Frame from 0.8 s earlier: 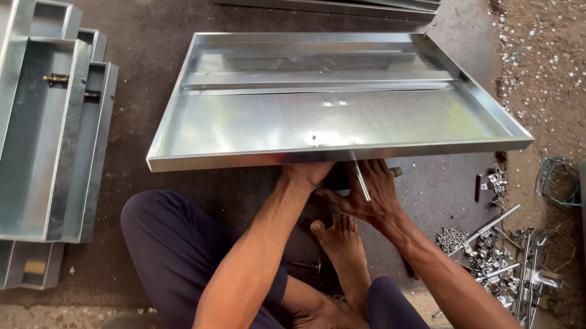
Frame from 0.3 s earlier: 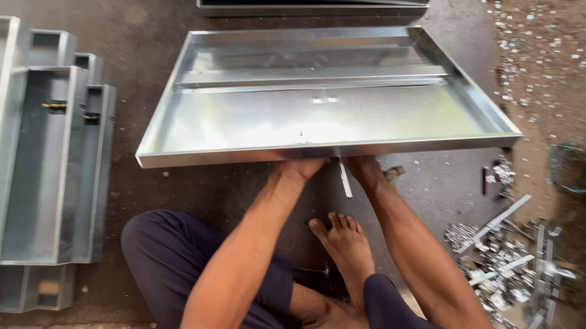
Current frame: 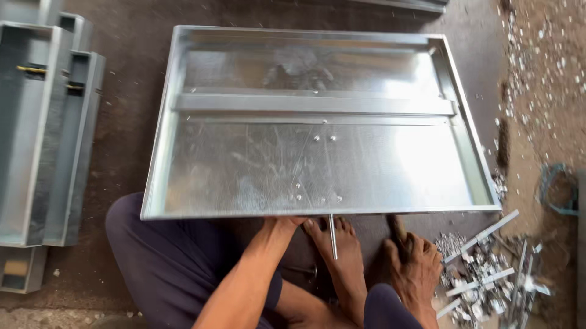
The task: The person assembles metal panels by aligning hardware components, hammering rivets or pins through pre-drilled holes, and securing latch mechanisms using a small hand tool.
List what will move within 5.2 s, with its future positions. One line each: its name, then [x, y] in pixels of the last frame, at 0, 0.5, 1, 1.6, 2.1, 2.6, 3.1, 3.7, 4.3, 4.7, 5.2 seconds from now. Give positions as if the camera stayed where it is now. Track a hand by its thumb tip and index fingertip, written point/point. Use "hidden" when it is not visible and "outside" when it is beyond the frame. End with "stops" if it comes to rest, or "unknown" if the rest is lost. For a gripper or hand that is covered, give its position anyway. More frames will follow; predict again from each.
galvanized metal panel with latch rod: [316, 119] [304, 121] [307, 122] [313, 126] [317, 127] [322, 122] [334, 116] [334, 109] [342, 106] [346, 111] [349, 101]
wooden-handled hammer: [403, 247] [400, 243] [368, 175] [391, 183] [433, 163] [426, 152] [423, 153] [387, 155] [513, 242] [453, 240] [407, 239]
left hand: [289, 172]/[299, 170] [287, 171]/[298, 167] [286, 167]/[298, 162] [289, 167]/[301, 161] [297, 175]/[310, 169] [307, 175]/[321, 167] [317, 204]/[334, 200] [318, 198]/[352, 163] [321, 201]/[357, 164] [323, 198]/[361, 163] [332, 196]/[343, 185]
right hand: [389, 247]/[410, 238] [405, 268]/[405, 267] [384, 215]/[384, 234] [400, 224]/[399, 234] [404, 223]/[420, 211] [412, 198]/[422, 196] [407, 197]/[418, 192] [393, 202]/[385, 217] [457, 231]/[435, 228] [393, 209]/[389, 219] [411, 260]/[434, 246]

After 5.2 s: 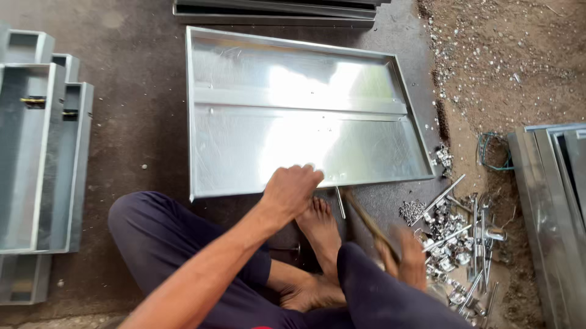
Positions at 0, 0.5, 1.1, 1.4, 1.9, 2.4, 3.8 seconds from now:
galvanized metal panel with latch rod: [302, 111] [332, 100] outside outside outside outside outside
wooden-handled hammer: [371, 227] [351, 197] stops
left hand: [301, 194]/[309, 184] [349, 101]/[371, 72] outside [478, 176]/[484, 168] [396, 169]/[403, 160] [362, 126]/[363, 111] [253, 82]/[247, 63]
right hand: [377, 243]/[393, 228] [457, 122]/[491, 96] [271, 200]/[279, 193] [520, 226]/[536, 224] outside outside [300, 173]/[308, 166]

